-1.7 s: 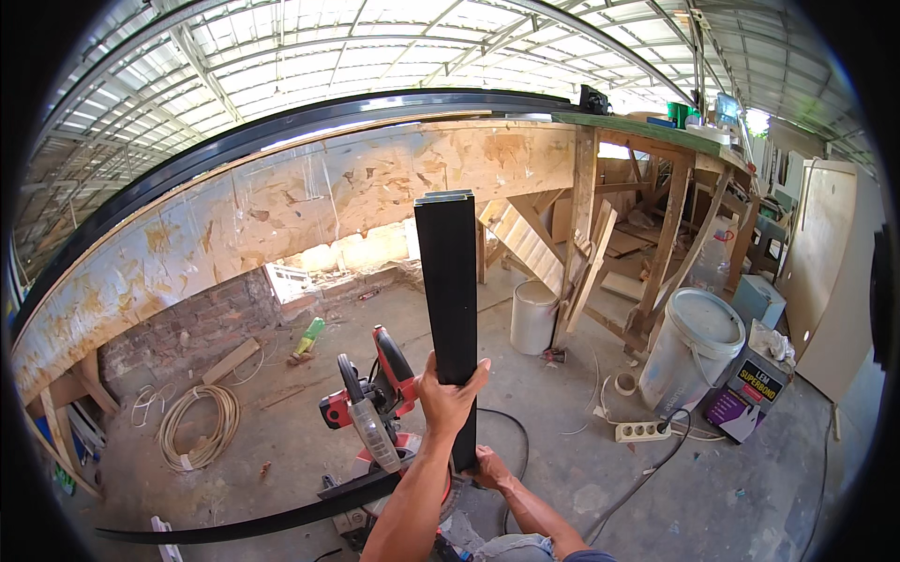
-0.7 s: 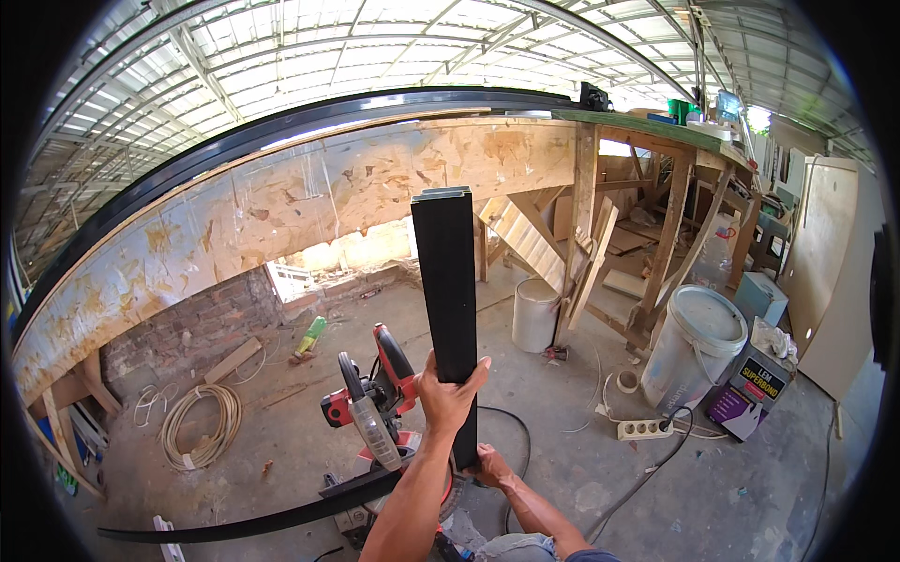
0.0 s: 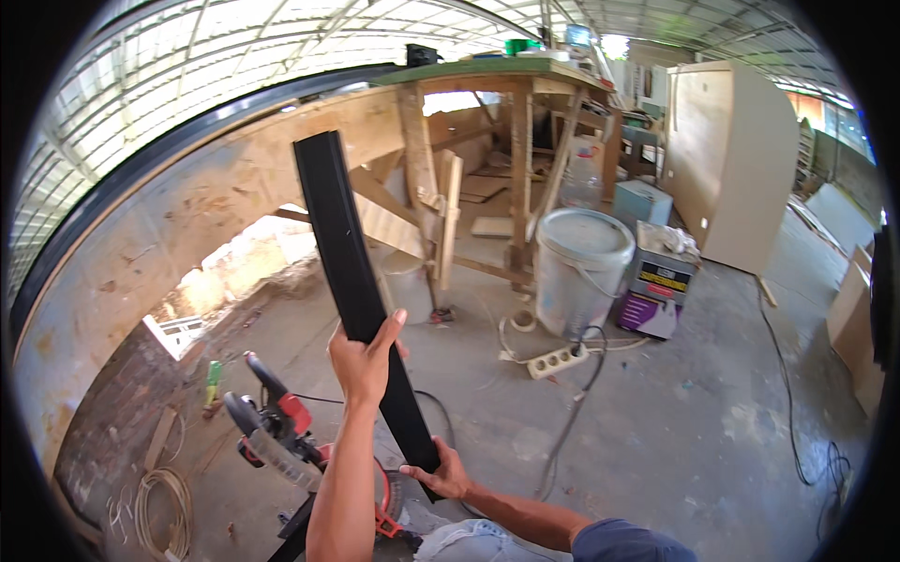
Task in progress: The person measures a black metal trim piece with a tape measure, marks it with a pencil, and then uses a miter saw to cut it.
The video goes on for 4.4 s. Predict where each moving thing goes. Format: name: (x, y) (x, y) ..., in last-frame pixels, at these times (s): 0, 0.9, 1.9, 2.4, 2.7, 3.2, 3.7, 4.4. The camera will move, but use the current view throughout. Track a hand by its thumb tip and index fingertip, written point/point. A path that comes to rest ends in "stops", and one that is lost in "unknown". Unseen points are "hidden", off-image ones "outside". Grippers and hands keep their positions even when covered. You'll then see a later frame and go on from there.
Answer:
short black metal trim piece: (363, 316) (581, 255) (575, 261) stops
long black metal trim piece: (291, 545) (291, 545) outside outside outside outside (320, 534) (333, 534)
left hand: (404, 314)/(391, 326) (330, 531)/(317, 510) outside outside outside (287, 561)/(294, 557) (304, 545)/(317, 542) (334, 521)/(344, 519)
right hand: (404, 474)/(419, 448) (568, 249)/(568, 260) (413, 492)/(413, 491) (350, 490)/(358, 480) (374, 473)/(380, 465) (448, 393)/(450, 390) (447, 377)/(447, 375) (479, 349)/(480, 346)

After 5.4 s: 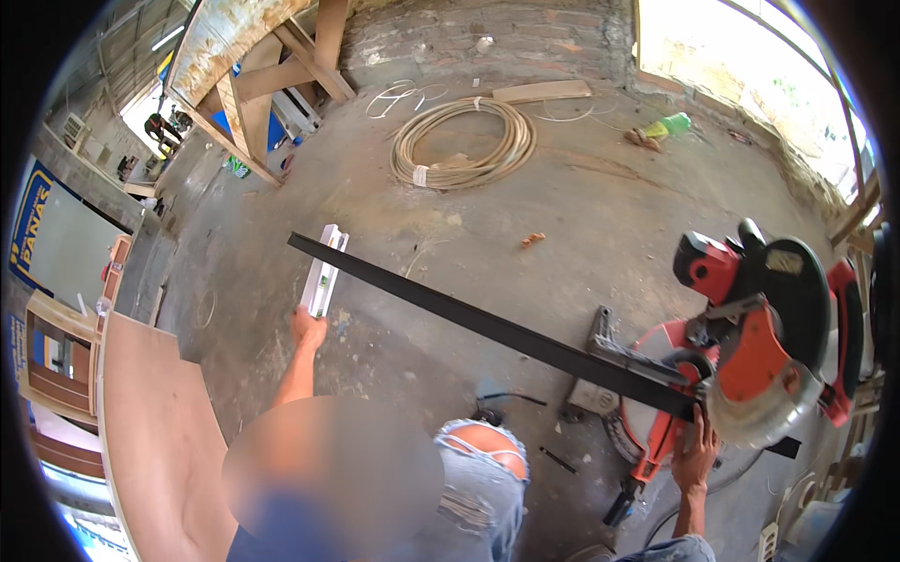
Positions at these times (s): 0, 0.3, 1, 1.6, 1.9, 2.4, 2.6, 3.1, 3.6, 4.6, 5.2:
long black metal trim piece: (541, 347) (539, 359) (620, 374) (606, 363) (610, 362) (625, 359) stops
white spirit level: (323, 273) (308, 267) (387, 296) (416, 303) (426, 306) (421, 300) (432, 311) stops
black tape measure with yellow blade: (487, 417) (487, 417) (487, 417) (487, 417) (487, 417) (487, 417) (487, 417) (497, 429) (573, 449) (573, 381) (548, 360)
black pencil: (558, 459) (558, 459) (558, 459) (558, 459) (558, 459) (558, 459) (555, 452) (566, 447) (609, 464) (727, 449) (754, 438)
left hand: (323, 318)/(305, 308) (323, 303)/(304, 292) (371, 327)/(359, 310) (404, 337)/(387, 323) (420, 341)/(401, 329) (414, 338)/(389, 320) (464, 391)/(447, 347) (485, 451)/(505, 418) (565, 466)/(576, 442) (579, 380)/(578, 373) (545, 354)/(543, 350)
right hand: (683, 434)/(699, 407) (691, 433)/(705, 401) (712, 433)/(721, 416) (727, 435)/(732, 424) (738, 434)/(746, 427) (621, 456)/(632, 444) (558, 464)/(564, 452) (550, 448)/(561, 431) (585, 464)/(598, 452) (726, 426)/(710, 435) (757, 421)/(742, 430)

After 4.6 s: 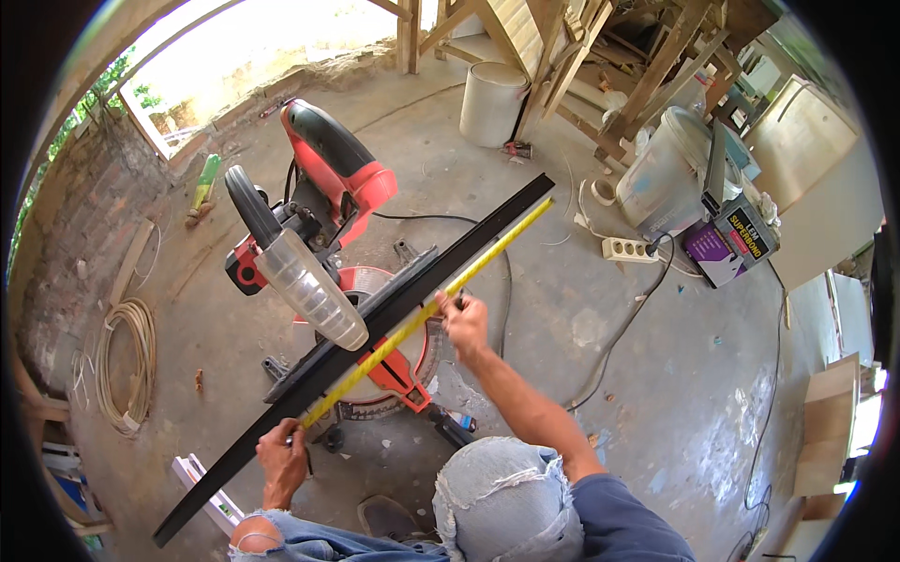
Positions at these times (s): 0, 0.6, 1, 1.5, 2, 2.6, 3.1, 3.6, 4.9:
black tape measure with yellow blade: (291, 438) (262, 450) (261, 447) (266, 449) (267, 450) (265, 445) (282, 436) stops
black pencil: (460, 299) (479, 257) (489, 263) (486, 259) (477, 269) (492, 260) (488, 260) (454, 304) (348, 350)
left hand: (301, 429)/(298, 425) (269, 443)/(267, 442) (272, 441)/(270, 442) (274, 442)/(273, 440) (275, 442)/(274, 441) (273, 437)/(272, 435) (288, 428)/(285, 427) stops
right hand: (436, 293)/(437, 312) (465, 248)/(466, 268) (472, 254)/(475, 277) (468, 251)/(469, 267) (468, 251)/(467, 263) (476, 254)/(478, 263) (471, 257)/(469, 264) (469, 278)/(445, 276) (339, 366)/(344, 365)

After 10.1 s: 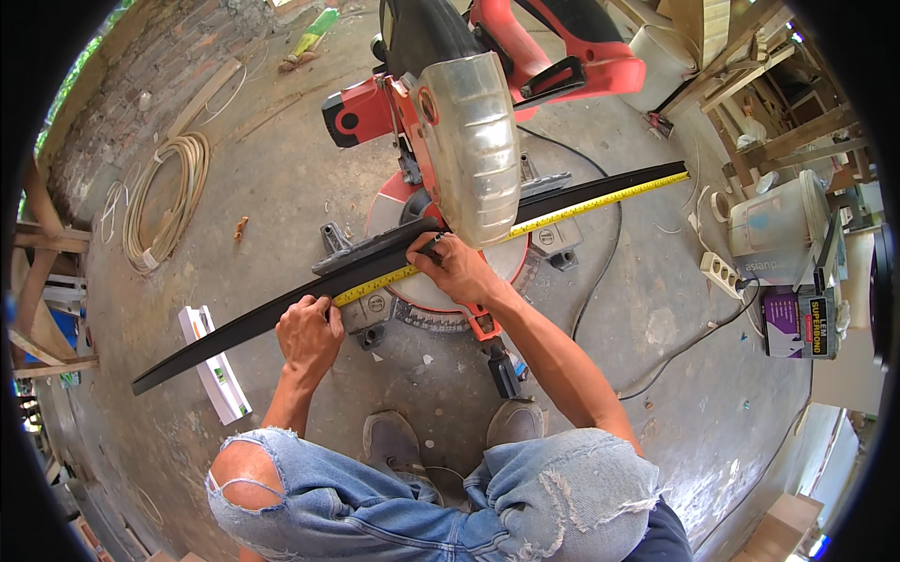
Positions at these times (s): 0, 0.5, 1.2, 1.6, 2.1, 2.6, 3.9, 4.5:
long black metal trim piece: (411, 254) (411, 254) (411, 254) (411, 254) (411, 254) (411, 254) (393, 267) (368, 269)
black tape measure with yellow blade: (322, 312) (326, 311) (314, 319) (336, 343) hidden hidden (375, 372) (375, 372)
black pencil: (430, 246) (433, 244) (450, 274) (588, 322) (542, 334) (552, 246) hidden hidden
left hand: (333, 306)/(328, 307) (335, 307)/(329, 301) (319, 313)/(316, 310) (337, 332)/(339, 336) (340, 375)/(339, 368) (387, 373)/(379, 350) (329, 316)/(310, 277) (359, 297)/(340, 265)
right hand: (412, 258)/(413, 254) (413, 251)/(415, 252) (424, 290)/(424, 282) (574, 322)/(559, 317) (539, 322)/(526, 322) (535, 240)/(525, 251) (600, 199)/(595, 201) (584, 191)/(571, 193)

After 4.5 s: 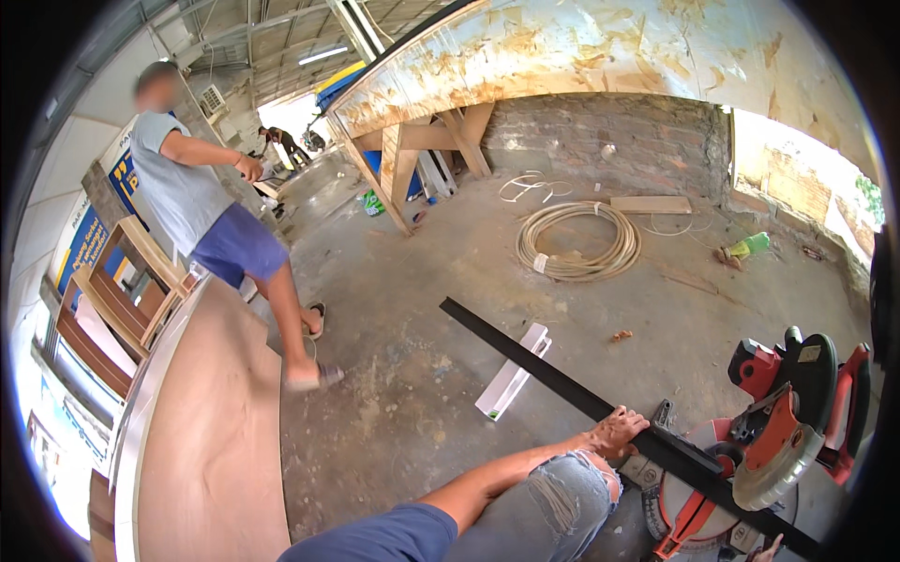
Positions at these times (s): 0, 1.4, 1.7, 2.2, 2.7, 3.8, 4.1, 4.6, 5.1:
long black metal trim piece: (640, 437) (691, 472) (698, 468) (697, 469) (693, 469) hidden hidden hidden hidden
black pencil: hidden (765, 540) (768, 536) (765, 540) outside hidden hidden hidden hidden
red and black miter saw: (795, 400) (795, 400) (795, 400) (795, 400) (795, 400) (767, 454) (755, 473) (745, 480) (741, 484)
right hand: (770, 520)/(763, 515) (760, 523)/(756, 525) (762, 521)/(757, 523) (763, 523)/(758, 524) outside (780, 511)/(805, 485) (752, 537)/(790, 510) (742, 542)/(781, 516) (737, 549)/(773, 523)

